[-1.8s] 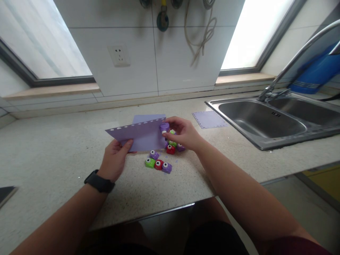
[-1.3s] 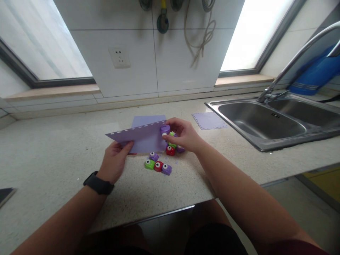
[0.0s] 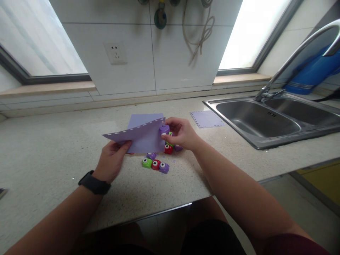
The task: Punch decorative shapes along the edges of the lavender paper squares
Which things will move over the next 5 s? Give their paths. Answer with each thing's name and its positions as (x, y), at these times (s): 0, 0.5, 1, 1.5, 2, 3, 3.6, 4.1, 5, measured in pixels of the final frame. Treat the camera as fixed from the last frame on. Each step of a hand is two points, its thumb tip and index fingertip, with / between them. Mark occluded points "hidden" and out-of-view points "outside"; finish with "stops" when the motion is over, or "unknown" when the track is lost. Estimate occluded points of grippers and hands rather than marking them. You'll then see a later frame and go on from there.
lavender paper square with punched edges: (139, 137) (140, 137) (141, 139) (139, 137) (135, 150) (139, 136) (136, 134) (132, 132) (127, 129)
purple craft punch: (164, 130) (166, 133) (168, 134) (167, 136) (163, 152) (166, 127) (170, 125) (167, 126) (159, 145)
left hand: (132, 142)/(131, 139) (132, 143)/(131, 138) (133, 144)/(132, 140) (133, 144)/(132, 137) (133, 147)/(133, 142) (129, 140)/(128, 136) (129, 139)/(128, 134) (125, 137)/(124, 133) (121, 136)/(119, 131)
right hand: (160, 138)/(161, 128) (161, 140)/(166, 131) (162, 140)/(169, 131) (162, 144)/(168, 134) (160, 154)/(162, 152) (165, 134)/(163, 126) (167, 121)/(168, 122) (164, 125)/(165, 126) (157, 148)/(159, 146)

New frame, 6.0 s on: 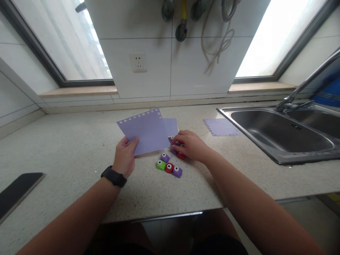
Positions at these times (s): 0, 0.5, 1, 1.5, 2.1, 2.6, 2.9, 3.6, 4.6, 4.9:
green craft punch: (161, 165) (161, 165) (161, 165) (161, 165) (161, 165) (161, 165) (161, 165) (160, 165) (179, 130) (184, 124)
right hand: (173, 147)/(173, 146) (176, 143)/(174, 144) (176, 143)/(174, 144) (174, 146)/(173, 147) (174, 147)/(173, 150) (172, 149)/(173, 152) (168, 155)/(171, 158) (159, 166)/(163, 161) (182, 126)/(182, 127) (187, 121)/(188, 121)

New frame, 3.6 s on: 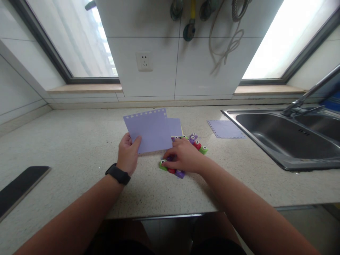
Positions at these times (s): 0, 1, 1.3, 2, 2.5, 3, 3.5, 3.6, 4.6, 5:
lavender paper square with punched edges: (149, 131) (149, 132) (149, 132) (150, 132) (151, 133) (154, 137) stops
green craft punch: (163, 165) (184, 130) (189, 124) (189, 124) (188, 126) (182, 130) (181, 131) (181, 131) (179, 135) (178, 136)
right hand: (162, 165)/(166, 161) (187, 126)/(187, 128) (192, 122)/(194, 121) (193, 122)/(193, 121) (189, 127)/(190, 123) (182, 132)/(184, 128) (181, 133)/(183, 129) (181, 132)/(183, 129) (178, 138)/(179, 132) (178, 138)/(178, 131)

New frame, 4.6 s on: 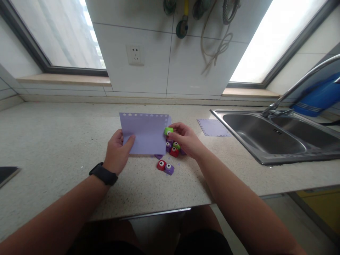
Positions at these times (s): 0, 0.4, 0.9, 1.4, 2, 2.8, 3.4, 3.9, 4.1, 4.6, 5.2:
green craft punch: (169, 132) (168, 133) (167, 134) (168, 134) (168, 133) (168, 134) (169, 135) (169, 136) (169, 135) (170, 135) (172, 138)
right hand: (168, 134)/(169, 129) (168, 135)/(168, 128) (166, 136)/(169, 131) (165, 137)/(168, 130) (166, 136)/(167, 129) (165, 139)/(167, 131) (165, 140)/(167, 132) (165, 140)/(167, 133) (165, 140)/(167, 133) (166, 140)/(167, 133) (167, 143)/(174, 137)

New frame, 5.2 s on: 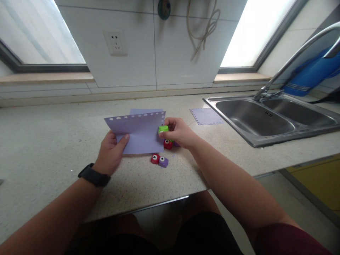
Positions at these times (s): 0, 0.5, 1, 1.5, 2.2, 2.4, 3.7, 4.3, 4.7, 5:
lavender paper square with punched edges: (138, 133) (138, 133) (138, 133) (133, 128) (130, 123) (130, 122) (123, 121) stops
green craft punch: (163, 130) (164, 130) (163, 129) (166, 119) (158, 121) (157, 125) hidden (146, 137) stops
left hand: (129, 136)/(126, 128) (130, 135)/(127, 128) (129, 135)/(126, 127) (125, 133)/(123, 125) (122, 129)/(120, 124) (122, 129)/(118, 124) (117, 128)/(114, 123) stops
right hand: (158, 136)/(165, 130) (159, 136)/(166, 129) (158, 136)/(163, 129) (164, 122)/(164, 118) (162, 121)/(162, 122) (162, 123)/(160, 127) (153, 135)/(156, 135) (149, 146)/(155, 142) (150, 153)/(155, 146) (151, 152)/(154, 147)

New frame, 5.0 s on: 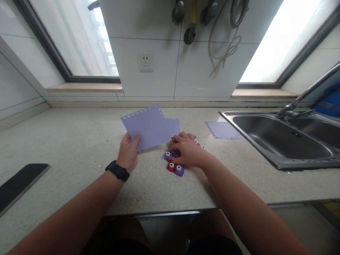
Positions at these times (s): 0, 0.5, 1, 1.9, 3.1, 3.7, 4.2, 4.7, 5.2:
purple craft punch: (168, 155) (176, 142) (177, 138) (177, 138) (177, 135) (175, 138) (176, 137) (176, 140) (169, 156)
right hand: (168, 160)/(170, 155) (176, 146)/(176, 143) (178, 141)/(178, 138) (176, 140)/(176, 139) (178, 138)/(176, 131) (176, 142)/(176, 139) (176, 141)/(176, 137) (176, 143)/(175, 140) (170, 159)/(169, 153)

